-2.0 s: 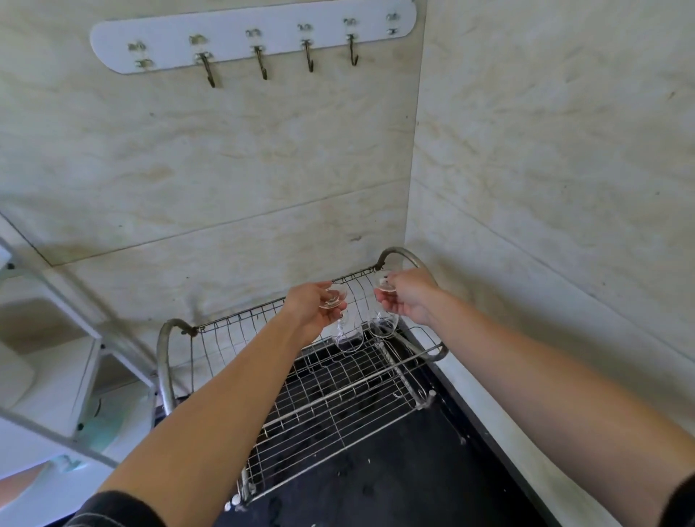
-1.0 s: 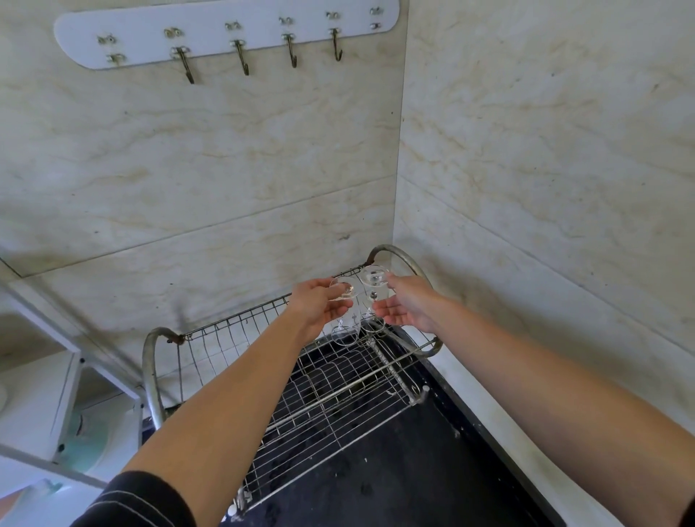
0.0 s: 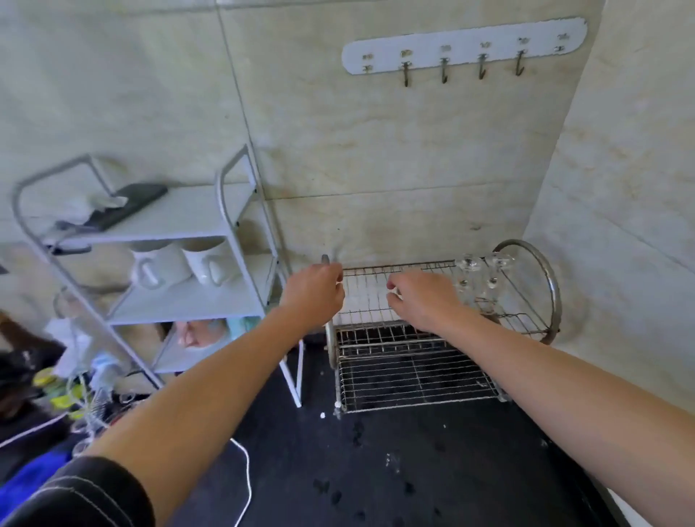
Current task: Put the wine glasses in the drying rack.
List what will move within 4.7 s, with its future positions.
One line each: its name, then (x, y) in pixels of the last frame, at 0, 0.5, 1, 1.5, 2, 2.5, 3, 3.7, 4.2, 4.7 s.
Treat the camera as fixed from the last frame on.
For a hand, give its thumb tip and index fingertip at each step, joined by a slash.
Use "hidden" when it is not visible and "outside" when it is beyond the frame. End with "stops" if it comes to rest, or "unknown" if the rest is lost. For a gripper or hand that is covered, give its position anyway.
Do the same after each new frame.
left hand: (340, 278)/(339, 274) outside unknown
right hand: (388, 288)/(391, 288) (191, 499)/(204, 487) outside unknown

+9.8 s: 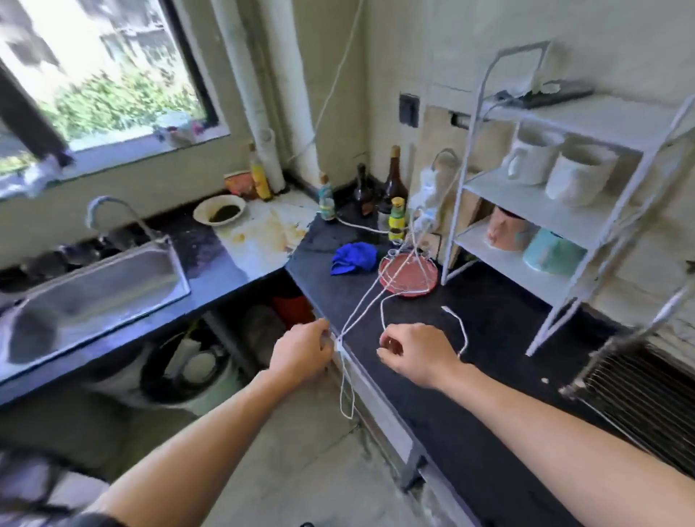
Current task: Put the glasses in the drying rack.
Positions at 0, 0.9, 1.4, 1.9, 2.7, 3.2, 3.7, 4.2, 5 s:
clear wine glass: hidden outside outside outside outside outside outside outside (134, 313)
patterned glass mug: (46, 267) (46, 267) (46, 267) (46, 267) (46, 267) (47, 260) (39, 266) (45, 290) (188, 332)
left hand: (329, 340)/(329, 336) outside outside outside outside outside outside outside (100, 303)/(90, 299)
right hand: (378, 347)/(383, 346) (31, 328)/(36, 325) outside outside outside (13, 270)/(20, 273) (19, 259)/(27, 271) (11, 270)/(22, 283) (154, 328)/(159, 346)

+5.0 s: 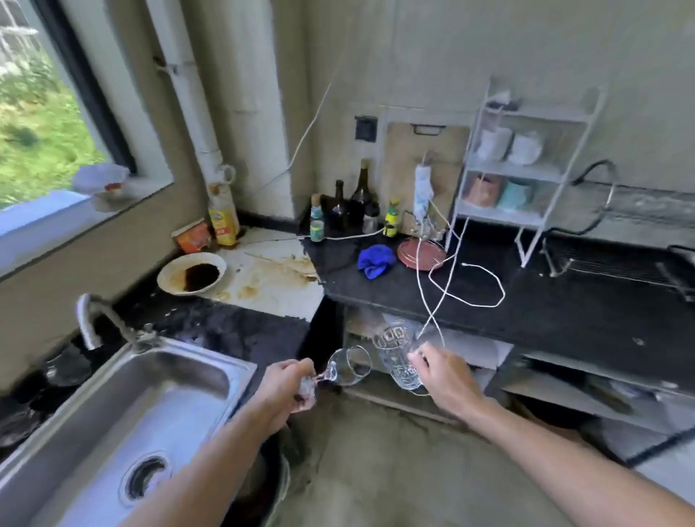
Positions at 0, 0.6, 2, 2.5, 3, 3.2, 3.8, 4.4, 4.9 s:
clear wine glass: (332, 373) (549, 299) (624, 188) (618, 190) stops
patterned glass mug: (400, 354) (617, 324) (658, 255) (649, 258) (668, 257) stops
left hand: (310, 378)/(306, 377) (535, 291)/(534, 294) (654, 171)/(639, 168) (650, 161)/(625, 165) (674, 203)/(664, 204) (676, 217)/(658, 219) (661, 218)/(653, 220) (651, 228)/(651, 224) (522, 311)/(522, 305)
right hand: (411, 352)/(420, 367) (633, 325)/(646, 340) (665, 251)/(681, 256) (659, 250)/(663, 262) (683, 248)/(683, 262) (689, 261)/(686, 262) (670, 270)/(680, 262) (659, 269)/(654, 275) (554, 287)/(548, 290)

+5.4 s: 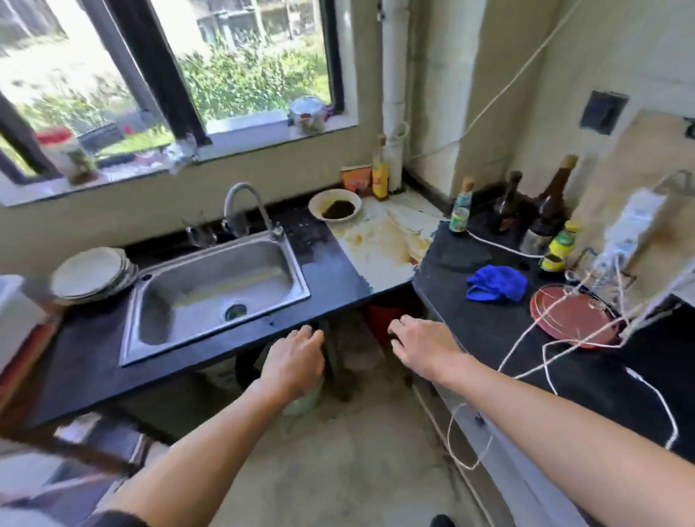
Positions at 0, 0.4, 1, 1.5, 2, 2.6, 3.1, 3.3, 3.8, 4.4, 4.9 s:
tall flared glass mug: (200, 233) (200, 233) (200, 233) (200, 228) (185, 231) (182, 264) (286, 291) (344, 336) outside outside outside
ribbed glass mug: (236, 223) (236, 223) (236, 223) (237, 219) (224, 221) (234, 252) (334, 324) (404, 401) outside outside outside
left hand: (320, 348)/(319, 341) (241, 295)/(240, 292) (164, 258)/(166, 262) (193, 231)/(192, 237) (175, 235)/(173, 239) (170, 256)/(163, 265) (273, 279)/(266, 288) (332, 318)/(325, 327) (595, 524)/(563, 520) outside outside
right hand: (389, 334)/(389, 328) (301, 273)/(300, 271) (215, 257)/(218, 256) (219, 221)/(232, 227) (219, 221)/(219, 230) (234, 249)/(241, 258) (330, 320)/(334, 336) (401, 405)/(399, 428) outside outside outside

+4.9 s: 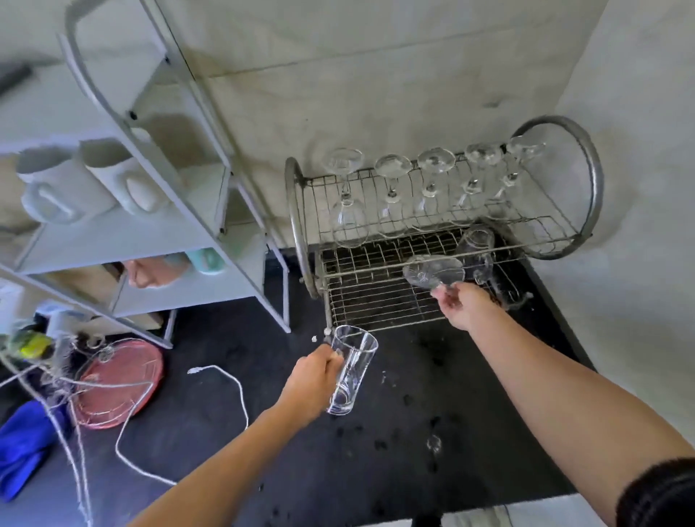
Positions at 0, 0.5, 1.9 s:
tall flared glass mug: (350, 369) (366, 350) (389, 266)
ribbed glass mug: (433, 273) (436, 258) (438, 251)
left hand: (336, 356)/(331, 374) (349, 340)/(343, 356) (323, 296)/(321, 294)
right hand: (451, 292)/(442, 286) (437, 283)/(425, 279) (381, 283)/(395, 248)

